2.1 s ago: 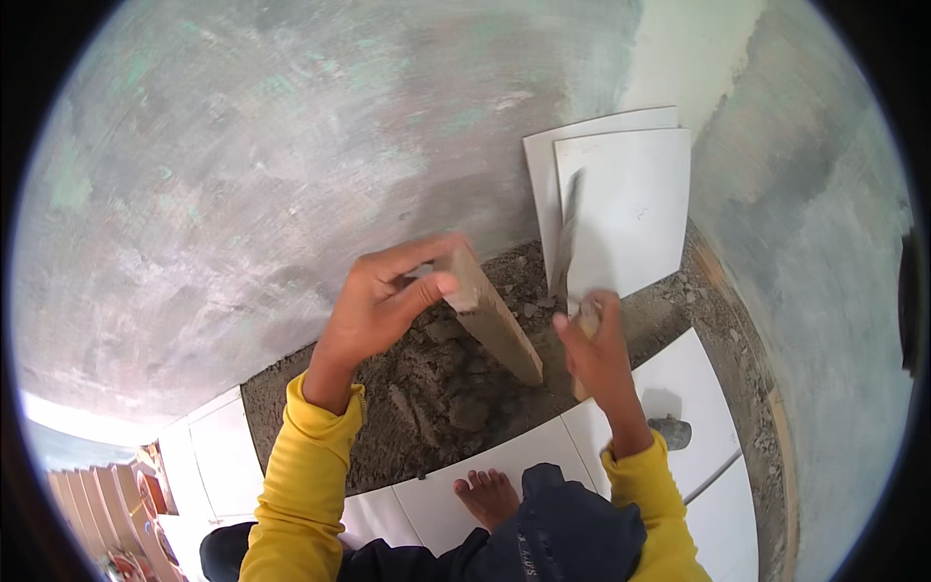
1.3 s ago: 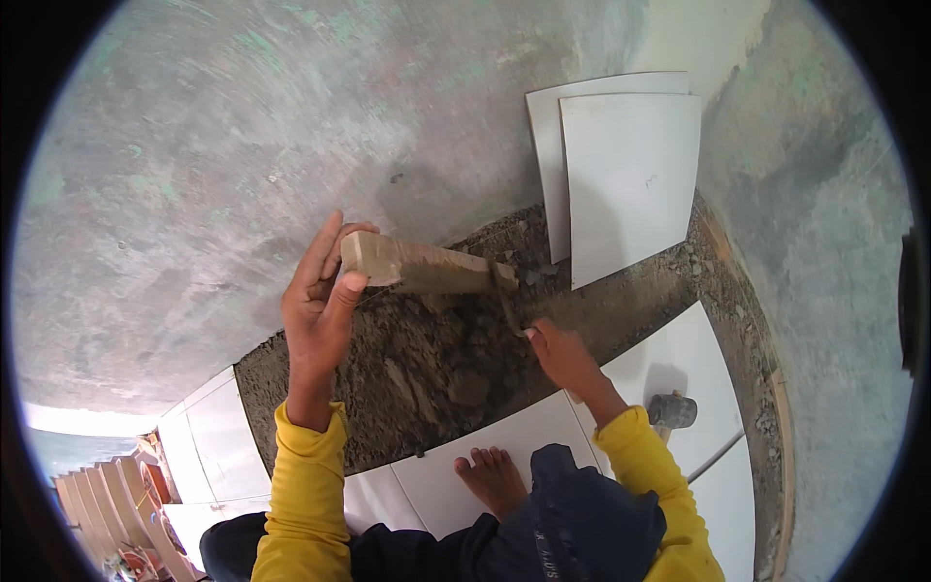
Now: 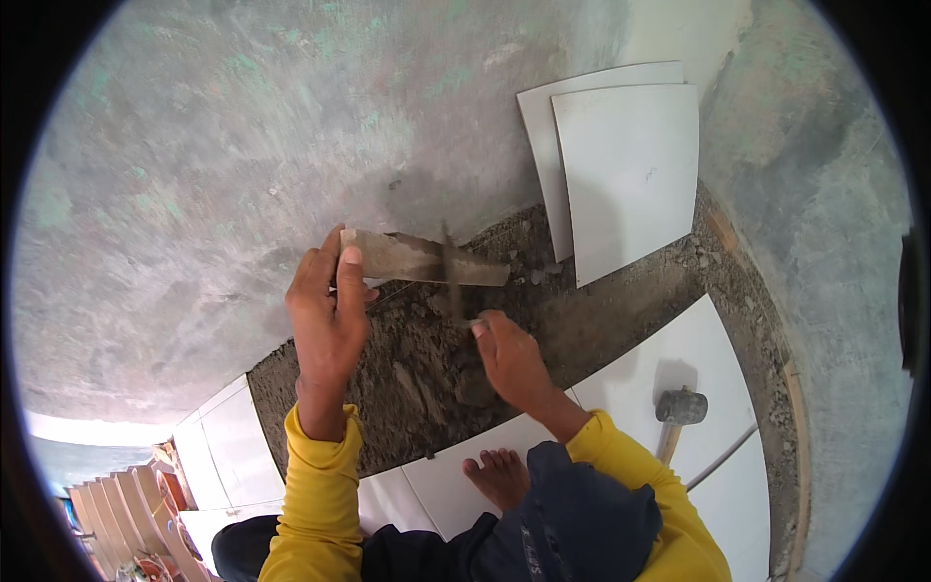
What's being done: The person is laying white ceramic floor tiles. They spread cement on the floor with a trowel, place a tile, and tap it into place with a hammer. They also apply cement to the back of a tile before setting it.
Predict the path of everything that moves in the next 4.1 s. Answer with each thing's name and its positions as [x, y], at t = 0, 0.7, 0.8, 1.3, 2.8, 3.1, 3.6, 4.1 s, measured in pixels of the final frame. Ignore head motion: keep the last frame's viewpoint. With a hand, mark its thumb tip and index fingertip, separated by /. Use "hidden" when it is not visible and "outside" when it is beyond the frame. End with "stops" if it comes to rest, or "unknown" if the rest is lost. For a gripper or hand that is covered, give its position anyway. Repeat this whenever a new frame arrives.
wooden screed board: [425, 260] [425, 265] [383, 319] [295, 436] [285, 455] [296, 454] [305, 439] [299, 438]
left hand: [348, 248]/[343, 228] [309, 275]/[305, 269] [280, 341]/[287, 335] [312, 508]/[301, 507] [302, 510]/[293, 509] [312, 509]/[304, 507] [322, 503]/[312, 501] [317, 510]/[306, 507]
right hand: [476, 333]/[483, 319] [545, 305]/[554, 269] [502, 286]/[489, 259] [300, 384]/[283, 383] [281, 387]/[270, 385] [292, 380]/[281, 380] [307, 370]/[295, 368] [297, 358]/[287, 362]

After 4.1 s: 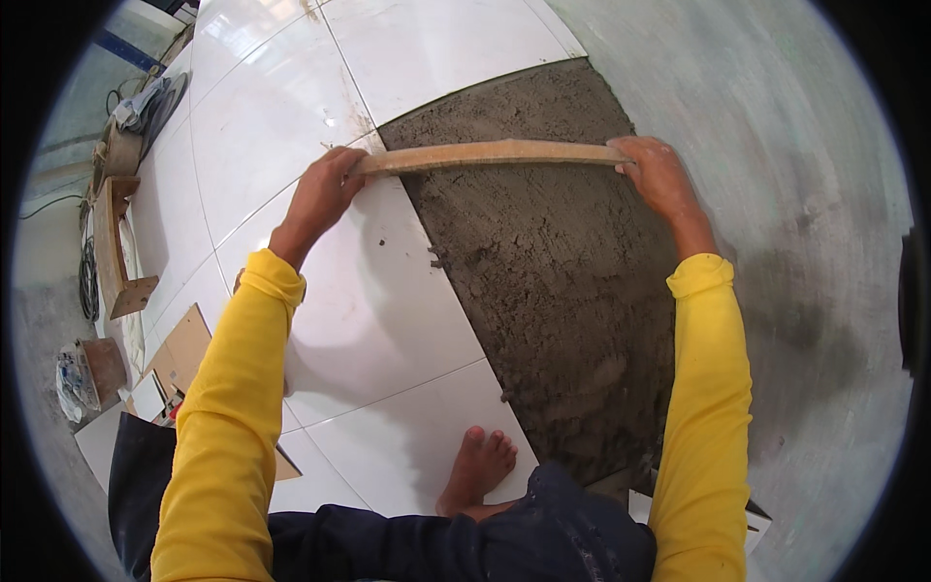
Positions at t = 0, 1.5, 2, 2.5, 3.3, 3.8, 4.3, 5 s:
wooden screed board: [498, 151] [535, 239] [573, 328] [545, 259] [606, 274] [623, 137] [634, 130] [623, 124]
left hand: [363, 177]/[364, 155] [400, 261]/[401, 236] [451, 358]/[454, 334] [415, 273]/[417, 247] [464, 216]/[478, 191] [542, 42]/[554, 38] [570, 42]/[588, 39] [555, 37]/[575, 35]
right hand: [624, 165]/[617, 143] [658, 249]/[652, 229] [684, 324]/[679, 304] [666, 280]/[662, 259] [692, 352]/[702, 332] [675, 265]/[688, 247] [674, 255]/[689, 244] [664, 251]/[679, 239]

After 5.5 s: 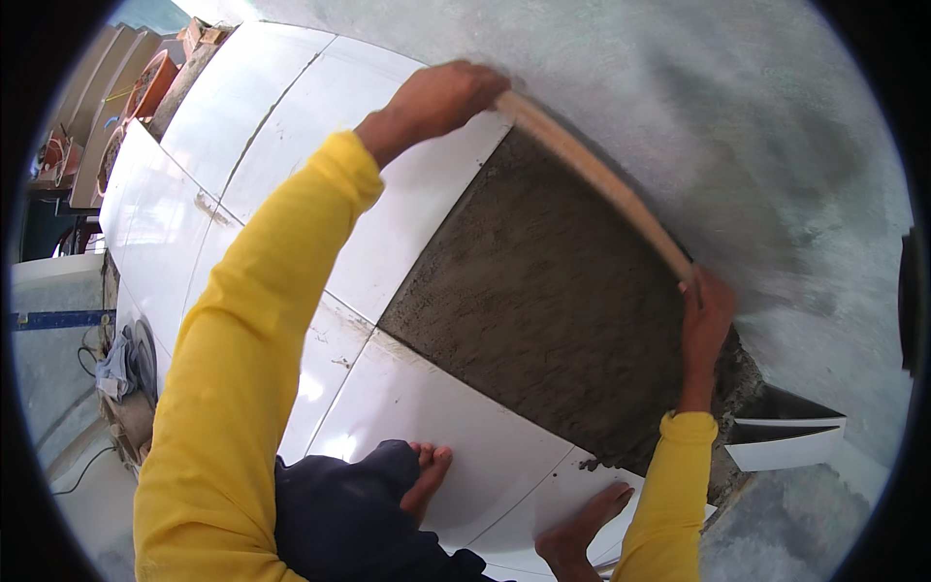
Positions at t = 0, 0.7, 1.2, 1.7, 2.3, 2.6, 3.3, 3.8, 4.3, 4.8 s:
wooden screed board: [608, 182] [566, 222] [517, 286] [482, 330] [480, 333] [511, 317] [804, 452] [778, 483] [786, 459] [786, 459]
steel trowel with wooden handle: [710, 478] [710, 478] [710, 478] [710, 478] [710, 478] [710, 478] [692, 462] [677, 442] [688, 456] [611, 383]
left hand: [487, 106]/[502, 88] [447, 156]/[463, 136] [393, 241]/[407, 218] [362, 287]/[373, 266] [360, 282]/[373, 262] [368, 278]/[384, 256] [867, 466]/[873, 427] [820, 490]/[823, 470] [857, 477]/[866, 447] [284, 311]/[284, 294]
right hand: [687, 288]/[698, 269] [654, 316]/[662, 296] [617, 374]/[624, 355] [597, 406]/[601, 387] [588, 415]/[590, 398] [628, 412]/[640, 395] [674, 501]/[687, 496] [664, 482]/[670, 476] [676, 497]/[687, 486] [635, 457]/[642, 428]

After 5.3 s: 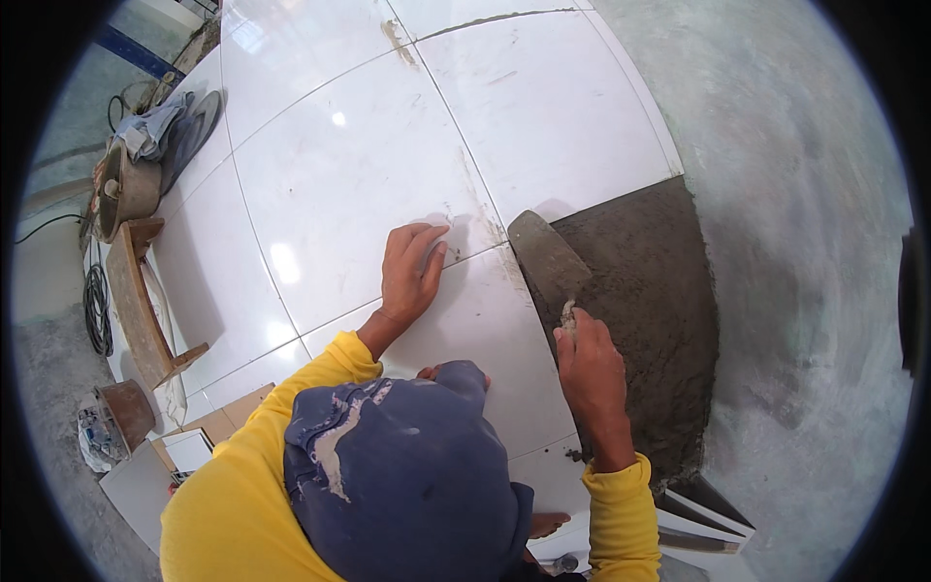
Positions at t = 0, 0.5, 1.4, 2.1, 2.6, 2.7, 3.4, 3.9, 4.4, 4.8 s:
steel trowel with wooden handle: [557, 276] [583, 315] [625, 272] [597, 284] [637, 272] [604, 285] [594, 330] [599, 406] [639, 489] [613, 433]
left hand: [441, 248]/[443, 228] [445, 249]/[448, 229] [444, 251]/[446, 230] [442, 248]/[445, 229] [438, 248]/[443, 229] [438, 248]/[442, 229] [437, 240]/[440, 223] [433, 239]/[435, 221] [453, 425]/[477, 419] [461, 434]/[482, 415]
right hand: [561, 335]/[578, 314] [584, 369]/[593, 354] [617, 317]/[626, 314] [605, 328]/[614, 319] [630, 316]/[637, 305] [613, 333]/[620, 320] [607, 370]/[614, 356] [603, 445]/[607, 434] [619, 514]/[624, 513] [599, 471]/[606, 461]

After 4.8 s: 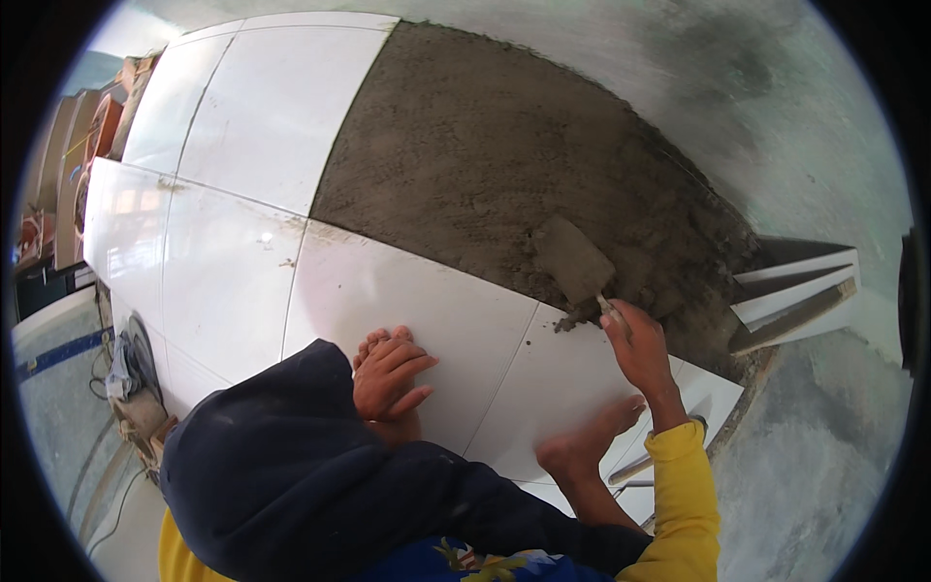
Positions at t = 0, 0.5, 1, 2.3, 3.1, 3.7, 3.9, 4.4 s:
steel trowel with wooden handle: [582, 274] [589, 259] [556, 276] [580, 272] [580, 191] [602, 280] [596, 246] [654, 313]
right hand: [607, 322]/[613, 305] [607, 310]/[616, 291] [584, 317]/[591, 293] [614, 318]/[617, 298] [599, 246]/[608, 227] [620, 325]/[627, 303] [614, 289]/[623, 270] [654, 356]/[662, 347]

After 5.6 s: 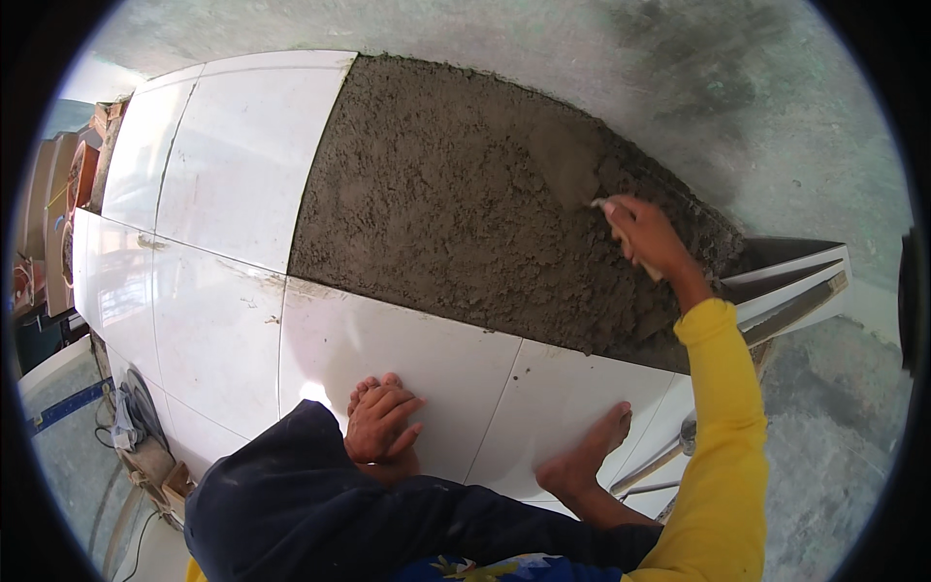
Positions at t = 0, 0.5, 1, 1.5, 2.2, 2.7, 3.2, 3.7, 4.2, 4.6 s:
steel trowel with wooden handle: [576, 179] [526, 286] [551, 233] [429, 111] [585, 106] [655, 200] [513, 135] [339, 107] [354, 117] [356, 100]
right hand: [608, 210]/[608, 216] [540, 332]/[535, 328] [554, 272]/[550, 275] [467, 137]/[481, 119] [618, 108]/[624, 106] [668, 226]/[670, 232] [514, 156]/[513, 161] [340, 128]/[357, 130] [350, 143]/[363, 141] [344, 121]/[360, 119]

